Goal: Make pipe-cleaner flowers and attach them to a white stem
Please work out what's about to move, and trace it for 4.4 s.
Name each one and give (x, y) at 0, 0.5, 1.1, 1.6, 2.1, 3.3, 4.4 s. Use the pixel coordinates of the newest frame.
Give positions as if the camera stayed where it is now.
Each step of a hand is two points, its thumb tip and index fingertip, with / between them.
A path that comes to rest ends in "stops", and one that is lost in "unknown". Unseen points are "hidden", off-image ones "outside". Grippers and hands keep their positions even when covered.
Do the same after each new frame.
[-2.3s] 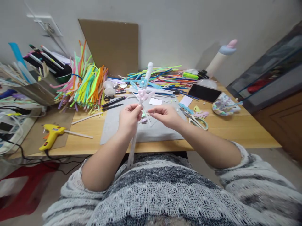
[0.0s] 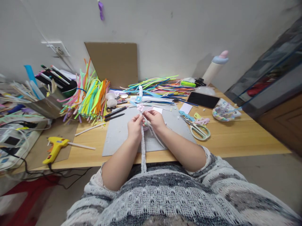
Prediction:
white pipe-cleaner stem with blue and pink flowers: (142, 118) (141, 118) (140, 117) (140, 118) (138, 116) (143, 109) (143, 109)
right hand: (144, 111)/(145, 114) (144, 112)/(145, 113) (142, 116)/(143, 118) (148, 122)/(147, 124) (154, 121)/(155, 124) (150, 128)/(150, 132) (151, 126)/(151, 130)

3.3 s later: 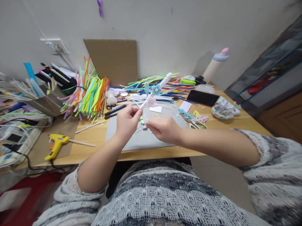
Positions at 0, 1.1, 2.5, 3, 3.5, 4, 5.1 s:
white pipe-cleaner stem with blue and pink flowers: (143, 107) (142, 107) (138, 114) (143, 118) (144, 118) (145, 118) (142, 117)
right hand: (149, 125)/(149, 129) (150, 123)/(150, 127) (146, 115)/(145, 119) (145, 116)/(146, 116) (145, 117)/(145, 117) (145, 118)/(144, 117) (147, 113)/(148, 115)

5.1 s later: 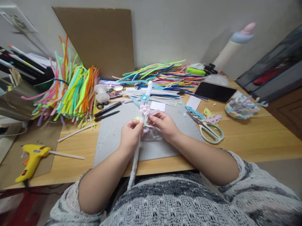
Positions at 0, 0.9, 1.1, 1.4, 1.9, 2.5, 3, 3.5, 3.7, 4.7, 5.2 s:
white pipe-cleaner stem with blue and pink flowers: (142, 122) (129, 116) (118, 115) (125, 116) (121, 115) (141, 121) (141, 122) (142, 122) (142, 122) (141, 122) (137, 120)
small purple pipe-cleaner flower: (146, 131) (146, 131) (146, 131) (146, 131) (147, 131) (153, 114) (151, 114) (151, 114) (152, 115) (151, 118) (166, 113)
left hand: (145, 122)/(142, 126) (132, 116)/(130, 120) (122, 111)/(121, 116) (127, 113)/(126, 118) (123, 112)/(123, 117) (145, 119)/(141, 122) (144, 121)/(142, 123) (146, 121)/(143, 123) (146, 121)/(143, 123) (144, 120)/(142, 123) (142, 118)/(139, 121)
right hand: (149, 117)/(149, 118) (162, 105)/(159, 106) (162, 107)/(162, 107) (148, 124)/(151, 125) (144, 135)/(145, 133) (149, 117)/(153, 112) (149, 117)/(155, 112) (149, 117)/(154, 113) (149, 119)/(154, 114) (152, 119)/(151, 116) (167, 115)/(163, 113)

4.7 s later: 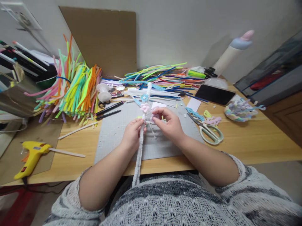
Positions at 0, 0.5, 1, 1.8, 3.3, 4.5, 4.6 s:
white pipe-cleaner stem with blue and pink flowers: (143, 121) (139, 119) (141, 120) (137, 117) (145, 119) (138, 117) (132, 115)
small purple pipe-cleaner flower: (154, 117) (168, 114) (171, 107) (163, 113) (178, 132) (166, 114) (165, 114)
left hand: (146, 120)/(145, 122) (145, 118)/(141, 121) (145, 119)/(140, 122) (142, 117)/(138, 120) (145, 135)/(137, 137) (142, 118)/(140, 121) (136, 114)/(135, 118)
right hand: (155, 119)/(153, 115) (168, 115)/(165, 114) (170, 104)/(170, 101) (164, 110)/(162, 109) unknown

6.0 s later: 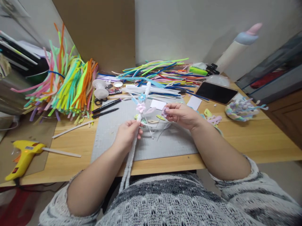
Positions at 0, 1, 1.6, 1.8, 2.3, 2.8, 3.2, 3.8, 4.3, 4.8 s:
small purple pipe-cleaner flower: (166, 111) (146, 119) (146, 118) (146, 118) (148, 116) (150, 115) (150, 116) (147, 118) (146, 117) (140, 116)
right hand: (165, 111)/(164, 110) (144, 122)/(146, 117) (145, 121)/(147, 116) (145, 121)/(147, 115) (147, 120)/(149, 114) (149, 117)/(153, 113) (149, 117)/(152, 114) (146, 121)/(148, 116) (146, 120)/(148, 115) (149, 120)/(148, 120)

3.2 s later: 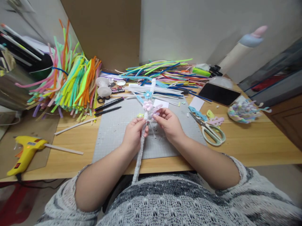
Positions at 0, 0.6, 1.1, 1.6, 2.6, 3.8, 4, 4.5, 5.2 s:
small purple pipe-cleaner flower: (155, 115) (152, 117) (151, 116) (145, 115) (147, 114) (150, 114) (150, 114) (150, 114) (139, 112)
left hand: (149, 120)/(147, 121) (148, 120)/(145, 120) (152, 120)/(148, 122) (147, 118)/(145, 121) (149, 119)/(144, 121) (154, 122)/(147, 122) (154, 123)/(147, 122) (154, 122)/(148, 122) (146, 118)/(145, 119)
right hand: (153, 116)/(156, 113) (150, 119)/(152, 115) (149, 118)/(152, 113) (153, 119)/(152, 119) (150, 117)/(151, 119) (152, 116)/(154, 119) (152, 116)/(153, 119) (151, 116)/(153, 120) (150, 121)/(152, 127)

